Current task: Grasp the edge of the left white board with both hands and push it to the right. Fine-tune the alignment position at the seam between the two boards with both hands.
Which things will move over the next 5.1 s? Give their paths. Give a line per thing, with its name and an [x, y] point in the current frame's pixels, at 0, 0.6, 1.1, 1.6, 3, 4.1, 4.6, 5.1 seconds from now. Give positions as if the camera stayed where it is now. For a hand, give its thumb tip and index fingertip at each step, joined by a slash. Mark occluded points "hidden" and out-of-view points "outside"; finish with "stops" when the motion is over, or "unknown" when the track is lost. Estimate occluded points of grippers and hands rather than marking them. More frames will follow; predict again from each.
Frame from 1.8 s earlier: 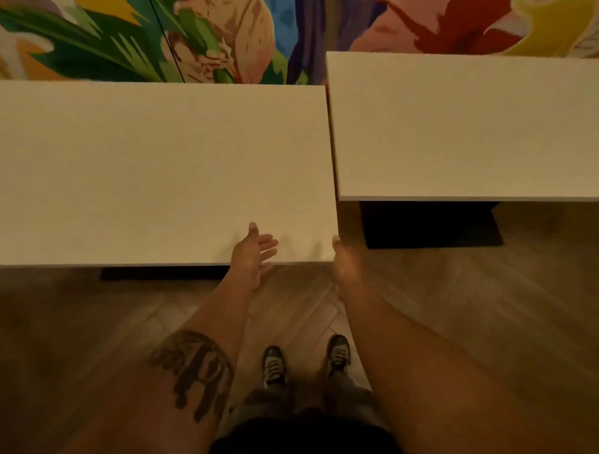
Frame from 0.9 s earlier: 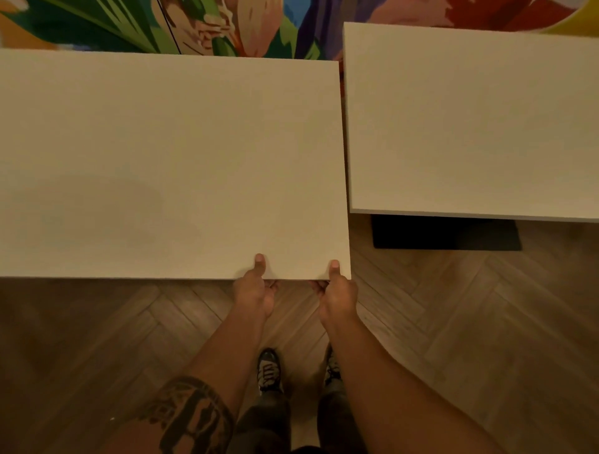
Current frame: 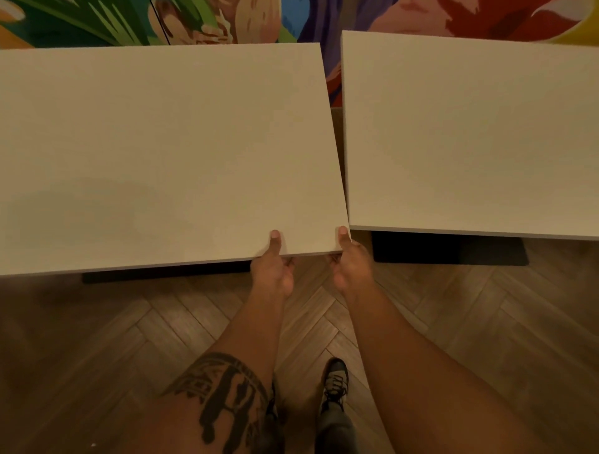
white rectangular tabletop board: [163, 155] [158, 179] [155, 179] [157, 179] [156, 176] [192, 178] stops
white rectangular tabletop board: [475, 135] [475, 135] [475, 135] [475, 135] [475, 135] [501, 138] [496, 147] [506, 162]
left hand: [282, 233]/[283, 238] [278, 270]/[279, 272] [303, 278]/[304, 275] [300, 278]/[299, 276] [300, 270]/[301, 269] [362, 215]/[379, 223] [361, 222]/[370, 235] [368, 245]/[376, 257]
right hand: [338, 230]/[336, 236] [338, 270]/[333, 271] [339, 271]/[331, 271] [338, 271]/[333, 274] [337, 266]/[331, 267] [392, 216]/[385, 222] [394, 228]/[385, 239] [401, 248]/[394, 256]

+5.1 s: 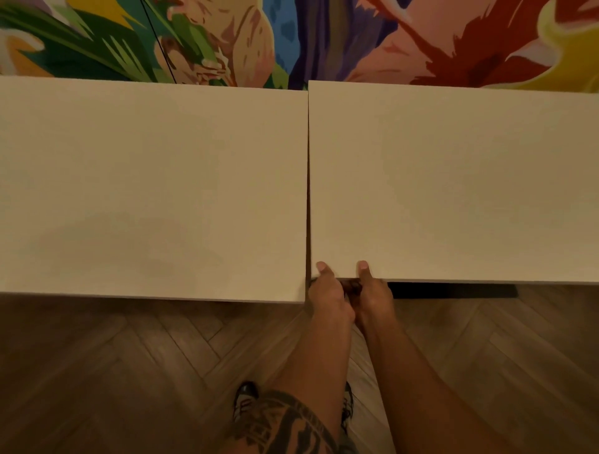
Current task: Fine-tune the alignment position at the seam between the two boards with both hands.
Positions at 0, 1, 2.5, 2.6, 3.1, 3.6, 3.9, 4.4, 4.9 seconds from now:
white rectangular tabletop board: [153, 190] [137, 185] [147, 184] [147, 184] [147, 184] [147, 184] [147, 184] [163, 183] [148, 183]
white rectangular tabletop board: [455, 183] [432, 178] [442, 183] [442, 184] [441, 188] [449, 195] [452, 193] [462, 190] [441, 187]
left hand: [325, 260]/[336, 273] [240, 263]/[255, 270] [316, 280]/[317, 281] [326, 279]/[326, 279] [335, 275]/[333, 281] [337, 290]/[327, 296] [336, 290]/[318, 295] [298, 267]/[309, 275] [283, 267]/[291, 274]
right hand: [359, 265]/[356, 274] [283, 279]/[284, 286] [366, 257]/[362, 267] [370, 257]/[364, 265] [373, 263]/[371, 263] [380, 279]/[383, 277] [380, 276]/[381, 276] [348, 273]/[345, 272] [322, 274]/[311, 278]

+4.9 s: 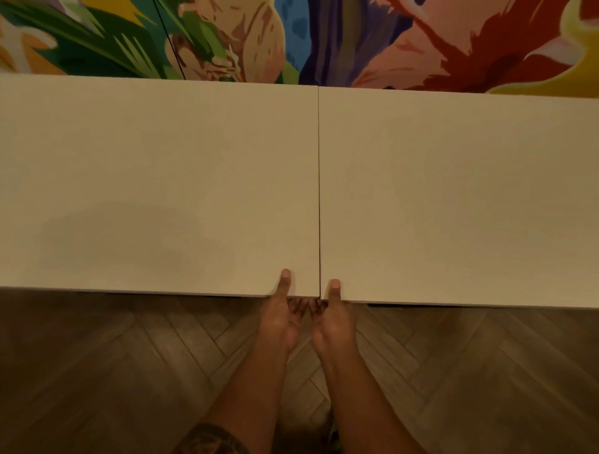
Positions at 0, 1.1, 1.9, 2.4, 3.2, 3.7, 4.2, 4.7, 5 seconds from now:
left hand: [293, 274]/[300, 281] [294, 274]/[298, 280] [300, 276]/[304, 283] [299, 272]/[306, 275] [304, 279]/[304, 282] [296, 271]/[307, 280] [307, 276]/[309, 284] [306, 277]/[312, 289] [305, 271]/[319, 281]
right hand: [332, 282]/[321, 286] [335, 279]/[323, 281] [336, 282]/[328, 285] [339, 281]/[325, 280] [334, 282]/[324, 286] [315, 283]/[300, 288] [315, 281]/[296, 291] [319, 285]/[299, 294] [343, 281]/[315, 288]

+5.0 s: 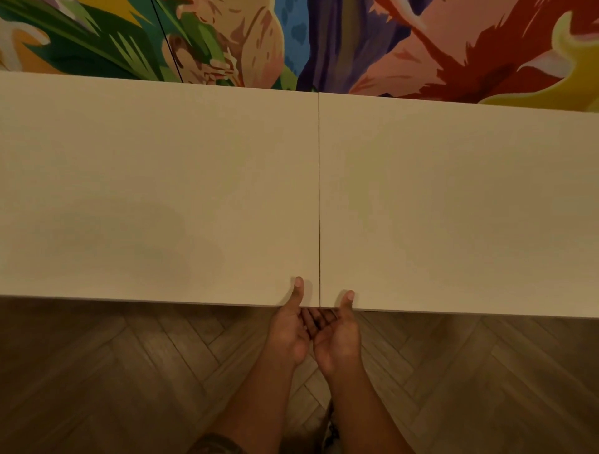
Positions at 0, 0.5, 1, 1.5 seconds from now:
white rectangular tabletop board: [460, 207] [458, 207] [458, 206] [481, 209]
left hand: [306, 281]/[319, 290] [317, 287]/[317, 295] [303, 281]/[313, 288] [303, 283]/[319, 311]
right hand: [343, 290]/[315, 297] [329, 291]/[311, 295] [330, 290]/[312, 290] [318, 291]/[298, 310]

